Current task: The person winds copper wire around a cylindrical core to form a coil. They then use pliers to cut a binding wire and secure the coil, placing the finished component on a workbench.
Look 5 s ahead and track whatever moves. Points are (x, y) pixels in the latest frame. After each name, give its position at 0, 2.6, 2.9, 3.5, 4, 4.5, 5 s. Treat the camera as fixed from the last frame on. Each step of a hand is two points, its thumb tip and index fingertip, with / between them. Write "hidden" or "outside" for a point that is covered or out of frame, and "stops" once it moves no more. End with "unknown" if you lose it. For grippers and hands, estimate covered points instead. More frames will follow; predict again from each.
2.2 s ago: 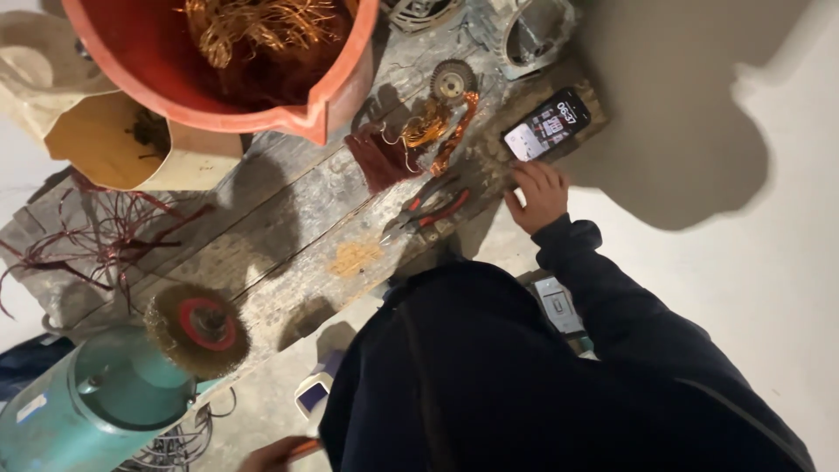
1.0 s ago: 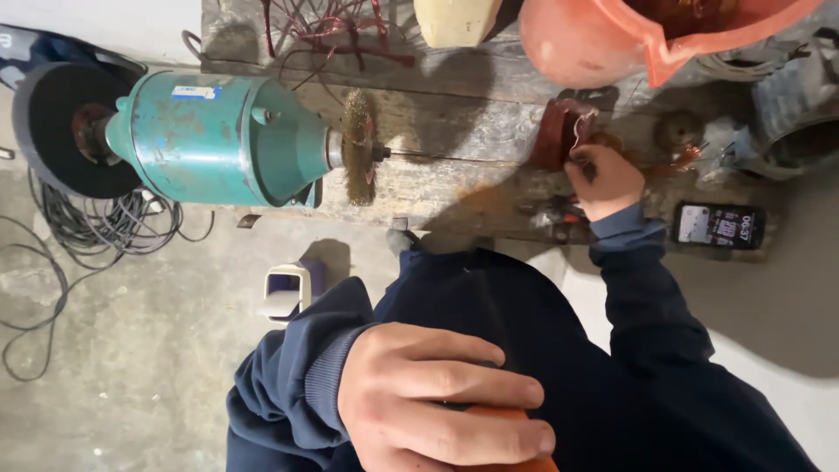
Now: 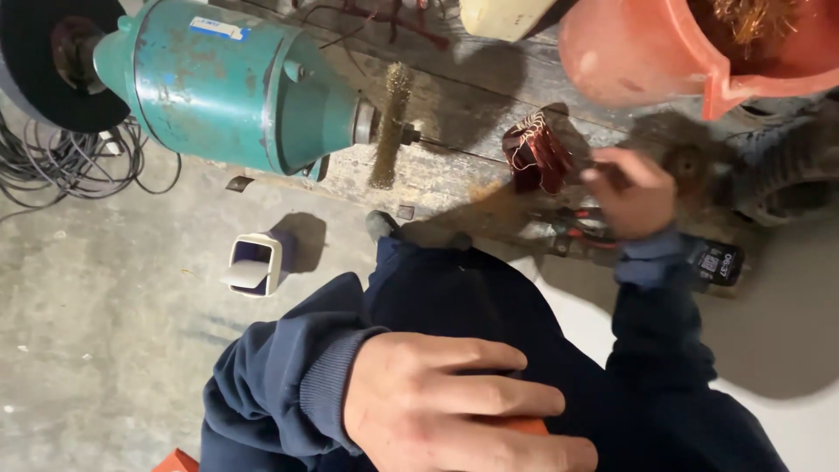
copper wire coil laced with white string: (536, 153) (526, 148) (493, 146) (491, 209) (462, 188) (457, 174) (457, 172)
right hand: (586, 171)/(599, 152) (522, 154)/(539, 111) (495, 166)/(534, 103) (479, 230)/(525, 176) (512, 212)/(508, 170) (489, 194)/(486, 190) (488, 194)/(485, 194)

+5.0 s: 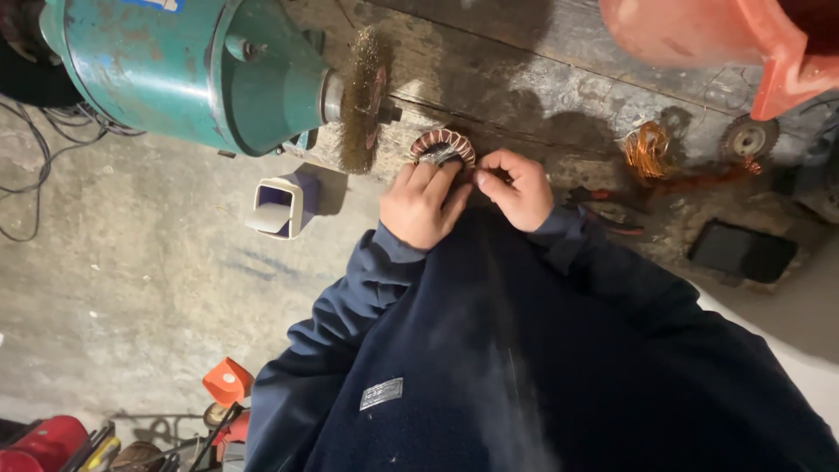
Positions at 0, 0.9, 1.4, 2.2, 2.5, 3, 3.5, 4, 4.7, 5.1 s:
copper wire coil laced with white string: (442, 152) (436, 151) (441, 151) (457, 170) (470, 180) (495, 214) (500, 183) (496, 166) (497, 161) (478, 156)
left hand: (464, 186)/(457, 164) (465, 176)/(462, 167) (465, 181)/(459, 145) (477, 210)/(488, 182) (470, 226)/(478, 210) (495, 267)/(496, 241) (497, 280)/(488, 274) (563, 294)/(525, 289) (507, 348)/(448, 318) (444, 247)/(435, 217)
right hand: (481, 175)/(479, 173) (483, 177)/(477, 137) (455, 181)/(443, 105) (456, 184)/(459, 132) (471, 201)/(475, 152) (489, 251)/(481, 186) (500, 224)/(493, 165) (483, 190)/(487, 139) (488, 184)/(482, 144) (476, 198)/(464, 126)

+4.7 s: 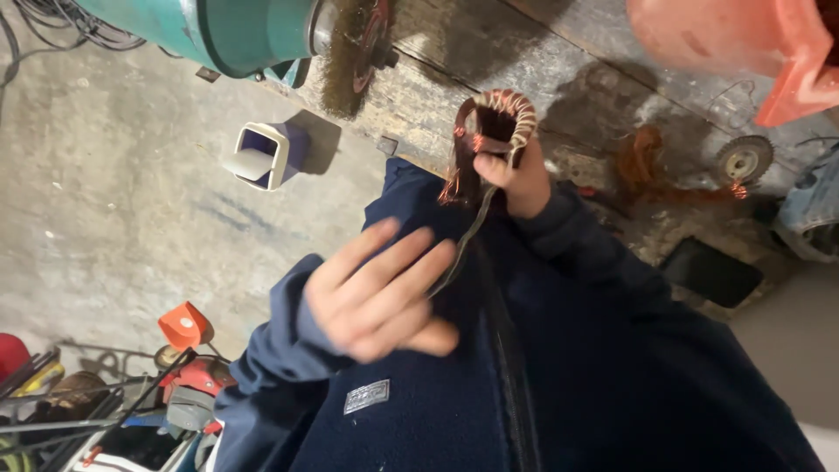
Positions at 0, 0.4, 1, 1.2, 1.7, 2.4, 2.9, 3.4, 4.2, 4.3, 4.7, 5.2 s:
copper wire coil laced with white string: (490, 138) (471, 125) (432, 122) (436, 120) (431, 94) (458, 138) (460, 147) (462, 195) (334, 340) (325, 343) (222, 403) (212, 392)
left hand: (465, 326)/(410, 286) (418, 210)/(413, 175) (440, 158)/(440, 146) (447, 153)/(447, 140) (448, 134)/(446, 119) (467, 176)/(468, 161) (461, 189)/(464, 173) (446, 229)/(456, 214) (314, 305)/(329, 299) (297, 317)/(313, 314) (195, 357)/(220, 354) (177, 380)/(196, 370)
right hand: (477, 160)/(478, 118) (461, 169)/(462, 89) (460, 168)/(472, 113) (461, 167)/(472, 154) (522, 163)/(519, 162) (486, 263)/(498, 258) (594, 292)/(576, 277) (473, 236)/(491, 206) (332, 339)/(301, 278) (299, 363)/(261, 315) (213, 403)/(192, 391) (123, 383)/(139, 361)

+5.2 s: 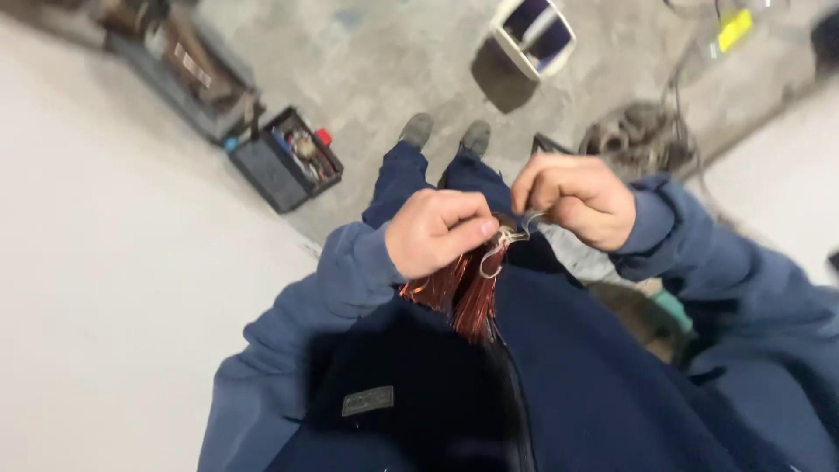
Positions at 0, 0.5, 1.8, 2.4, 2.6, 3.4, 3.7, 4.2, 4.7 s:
copper wire coil laced with white string: (461, 275) (466, 339) (415, 420) (417, 428) (418, 425) (418, 433) (418, 423) (430, 408) (427, 403)
left hand: (490, 228)/(483, 236) (489, 324)/(459, 294) (437, 422)/(423, 385) (432, 425)/(407, 394) (434, 423)/(409, 393) (435, 431)/(414, 407) (436, 424)/(413, 394) (450, 416)/(413, 374) (428, 409)/(419, 381)
right hand: (550, 232)/(550, 225) (488, 321)/(468, 302) (398, 464)/(445, 414) (413, 453)/(429, 405) (480, 331)/(487, 310) (411, 439)/(449, 423) outside/(413, 451) (336, 356)/(373, 354) (339, 318)/(369, 299)

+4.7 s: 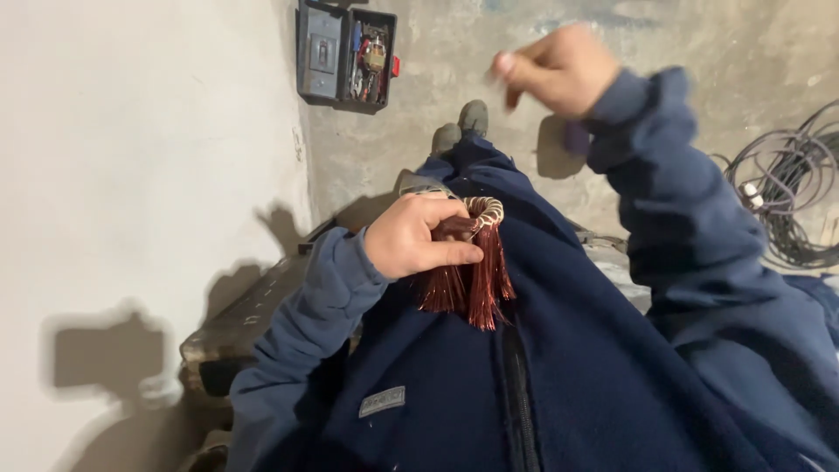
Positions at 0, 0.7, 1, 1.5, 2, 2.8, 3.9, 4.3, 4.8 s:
copper wire coil laced with white string: (469, 256) (460, 255) (455, 252) (458, 253) (455, 260) (449, 260) (453, 268) (452, 263) (450, 256)
left hand: (475, 257)/(472, 232) (461, 246)/(465, 226) (458, 245)/(457, 224) (458, 247)/(465, 231) (444, 263)/(459, 251) (452, 243)/(458, 244) (442, 256)/(479, 245) (448, 257)/(454, 249) (450, 243)/(455, 240)
right hand: (498, 74)/(504, 105) (507, 307)/(489, 283) (492, 305)/(474, 264) (492, 293)/(478, 261) (472, 266)/(461, 244) (466, 289)/(458, 261) (488, 269)/(480, 249) (609, 337)/(617, 295) (778, 260)/(701, 277)

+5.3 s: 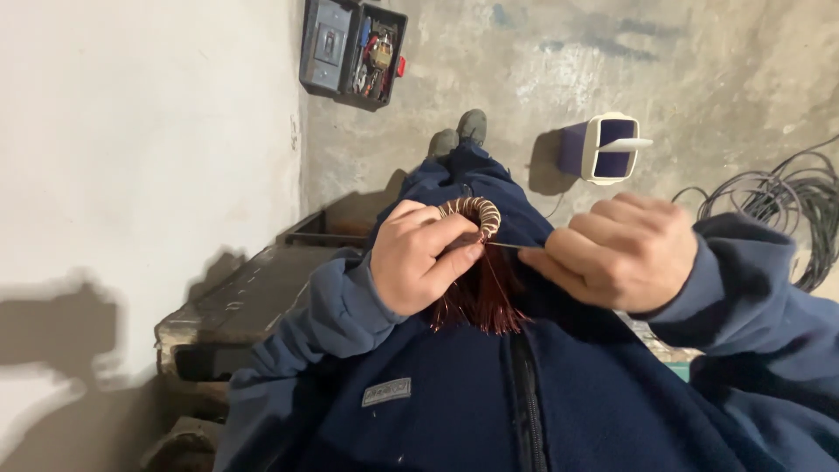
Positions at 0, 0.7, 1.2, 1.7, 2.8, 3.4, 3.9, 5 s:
copper wire coil laced with white string: (476, 260) (471, 256) (472, 260) (470, 262) (472, 261) (477, 259) (483, 263) (455, 262)
left hand: (478, 252)/(473, 238) (473, 255)/(469, 244) (463, 240)/(465, 224) (464, 235)/(453, 224) (467, 247)/(454, 238) (480, 251)/(472, 237) (488, 254)/(488, 239) (447, 252)/(441, 244)
right hand: (530, 256)/(586, 259) (514, 363)/(506, 327) (495, 223)/(485, 205) (487, 240)/(480, 218) (493, 243)/(492, 235) (569, 241)/(570, 190) (537, 186)/(548, 157) (498, 197)/(494, 162)

